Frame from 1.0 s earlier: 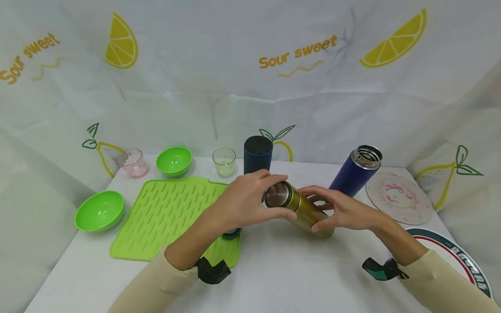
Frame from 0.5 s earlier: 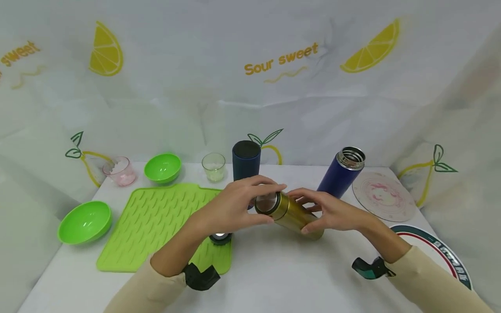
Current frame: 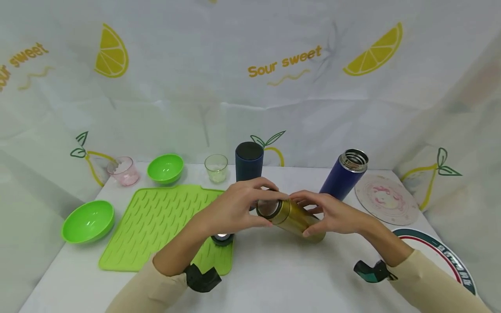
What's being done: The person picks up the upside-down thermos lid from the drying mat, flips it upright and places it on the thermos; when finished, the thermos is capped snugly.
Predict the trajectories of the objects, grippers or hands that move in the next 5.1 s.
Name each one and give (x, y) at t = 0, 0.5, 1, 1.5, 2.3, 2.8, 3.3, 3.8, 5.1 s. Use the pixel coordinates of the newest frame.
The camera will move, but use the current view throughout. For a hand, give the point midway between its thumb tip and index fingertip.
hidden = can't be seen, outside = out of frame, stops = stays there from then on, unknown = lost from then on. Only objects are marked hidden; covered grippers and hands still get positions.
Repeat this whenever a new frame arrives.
gold thermos body: (301, 221) (301, 219) (301, 218) (295, 204) (291, 185) (288, 186) (290, 178) stops
gold thermos lid with silver top: (271, 208) (269, 204) (274, 201) (286, 177) (300, 156) stops
blue and black thermos lid: (222, 238) (222, 238) (222, 238) (222, 238) (222, 238) (220, 231) (235, 218) (266, 201) (276, 197)
left hand: (286, 213) (287, 210) (289, 214) (258, 205) (226, 234) (229, 234) (243, 222) (272, 205) (278, 194)
right hand: (300, 217) (299, 216) (302, 216) (302, 199) (301, 180) (302, 181) (317, 188) (318, 191) (296, 208)

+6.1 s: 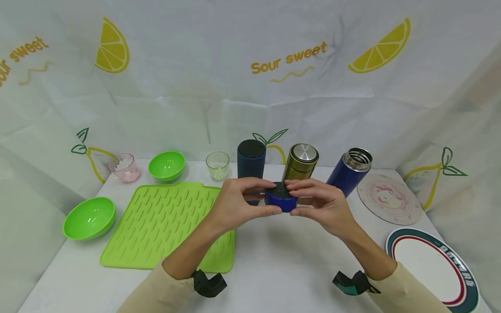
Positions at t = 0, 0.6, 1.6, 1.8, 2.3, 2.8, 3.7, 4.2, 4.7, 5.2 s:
blue and black thermos lid: (281, 197) (282, 199) (271, 203) (271, 203) (273, 204) (271, 203) (284, 201) (295, 200) (298, 204) (295, 206)
glossy blue thermos body: (347, 176) (347, 176) (347, 176) (347, 176) (342, 180) (343, 180) (327, 216) (319, 224) stops
left hand: (284, 202) (287, 207) (277, 213) (278, 213) (278, 215) (277, 214) (289, 211) (302, 211) stops
right hand: (297, 205) (297, 209) (384, 163) (373, 171) (356, 177) (353, 178) (334, 217) (321, 221) stops

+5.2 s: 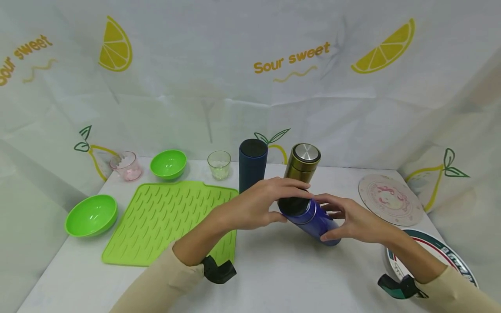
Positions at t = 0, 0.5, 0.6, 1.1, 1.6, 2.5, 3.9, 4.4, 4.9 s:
left hand: (306, 211) (309, 214) (306, 215) (311, 214) (316, 212) (315, 210) (309, 217) (305, 222) (306, 209)

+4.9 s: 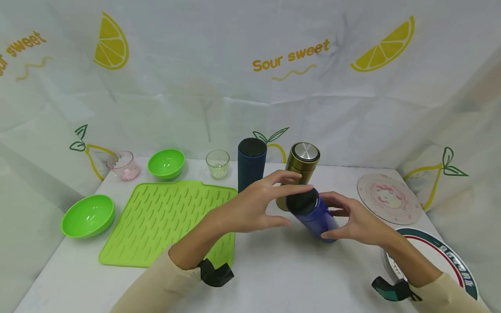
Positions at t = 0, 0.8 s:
blue and black thermos lid: (303, 201) (361, 159)
glossy blue thermos body: (320, 221) (341, 185)
left hand: (306, 209) (260, 225)
right hand: (324, 217) (351, 179)

